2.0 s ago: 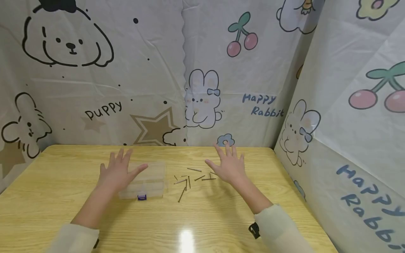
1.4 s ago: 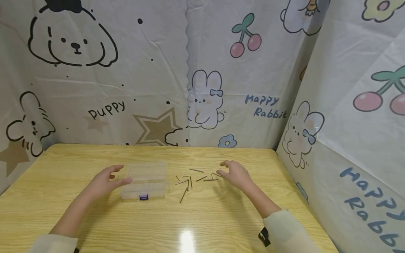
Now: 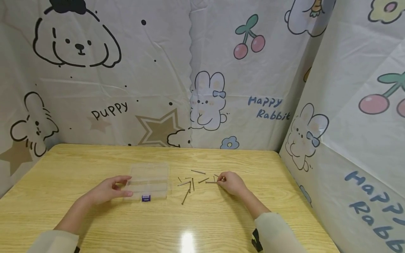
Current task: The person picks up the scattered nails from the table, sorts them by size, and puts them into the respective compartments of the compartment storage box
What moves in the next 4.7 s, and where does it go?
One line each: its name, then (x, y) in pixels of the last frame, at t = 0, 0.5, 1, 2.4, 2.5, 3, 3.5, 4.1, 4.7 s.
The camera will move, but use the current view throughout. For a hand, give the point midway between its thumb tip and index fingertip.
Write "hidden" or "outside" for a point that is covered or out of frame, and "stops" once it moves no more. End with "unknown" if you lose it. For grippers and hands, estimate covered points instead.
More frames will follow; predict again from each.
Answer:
long metal nail: (212, 183) (211, 183) (204, 179) (169, 178) (165, 178) (152, 179) (142, 180) (136, 182) (135, 183)
right hand: (216, 181) (216, 181) (209, 179) (176, 178) (173, 178) (161, 178) (151, 179) (145, 181) (144, 181)

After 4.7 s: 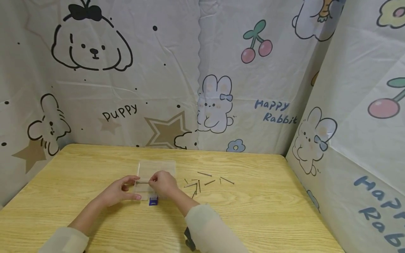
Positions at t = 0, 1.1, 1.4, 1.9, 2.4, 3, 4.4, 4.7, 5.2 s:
right hand: (152, 182) (167, 174) (177, 172) (191, 170) (205, 171) (220, 172) (232, 180) (232, 179) (228, 178)

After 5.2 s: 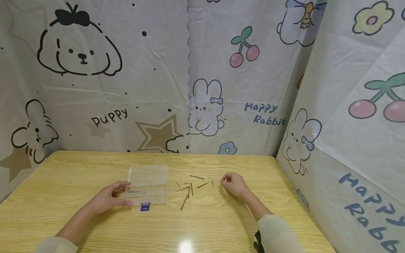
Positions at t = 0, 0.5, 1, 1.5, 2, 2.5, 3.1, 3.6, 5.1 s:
long metal nail: (215, 180) (205, 180) (192, 179) (180, 180) (168, 181) (158, 183) (145, 186) (137, 190) (137, 191)
right hand: (220, 180) (211, 180) (200, 179) (187, 179) (177, 180) (167, 182) (155, 185) (147, 189) (145, 185)

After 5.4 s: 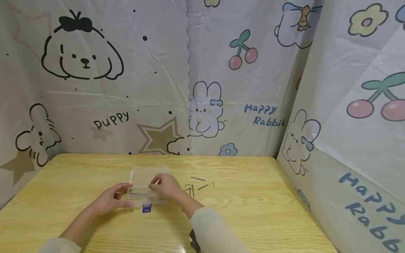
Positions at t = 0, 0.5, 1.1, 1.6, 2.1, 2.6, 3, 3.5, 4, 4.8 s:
long metal nail: (197, 179) (197, 179) (197, 179) (197, 179) (197, 179) (198, 178) (199, 175) (198, 175) (191, 177) (176, 179)
right hand: (152, 184) (167, 176) (187, 170) (201, 172) (205, 177) (203, 179) (206, 177) (205, 176) (198, 177) (184, 178)

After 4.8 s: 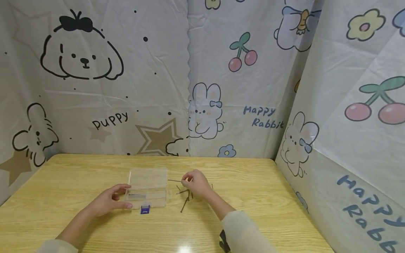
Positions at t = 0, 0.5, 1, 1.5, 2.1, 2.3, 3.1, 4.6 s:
long metal nail: (175, 181) (164, 182) (153, 184) (143, 188) (136, 192) stops
right hand: (183, 180) (172, 181) (162, 183) (152, 187) (146, 190) (145, 191) (145, 190) (164, 185)

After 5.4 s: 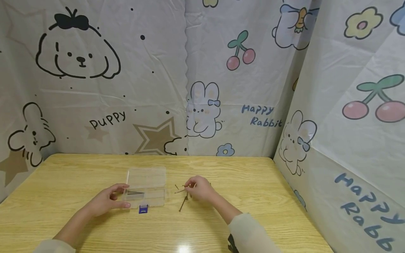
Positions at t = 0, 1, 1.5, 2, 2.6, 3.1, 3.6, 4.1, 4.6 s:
long metal nail: (183, 204) (183, 204) (183, 203) (178, 201) (180, 195) (176, 191) (165, 189) (155, 187) (147, 188)
right hand: (185, 187) (188, 192) (184, 197) (184, 198) (186, 195) (183, 189) (173, 188) (164, 186) (157, 187)

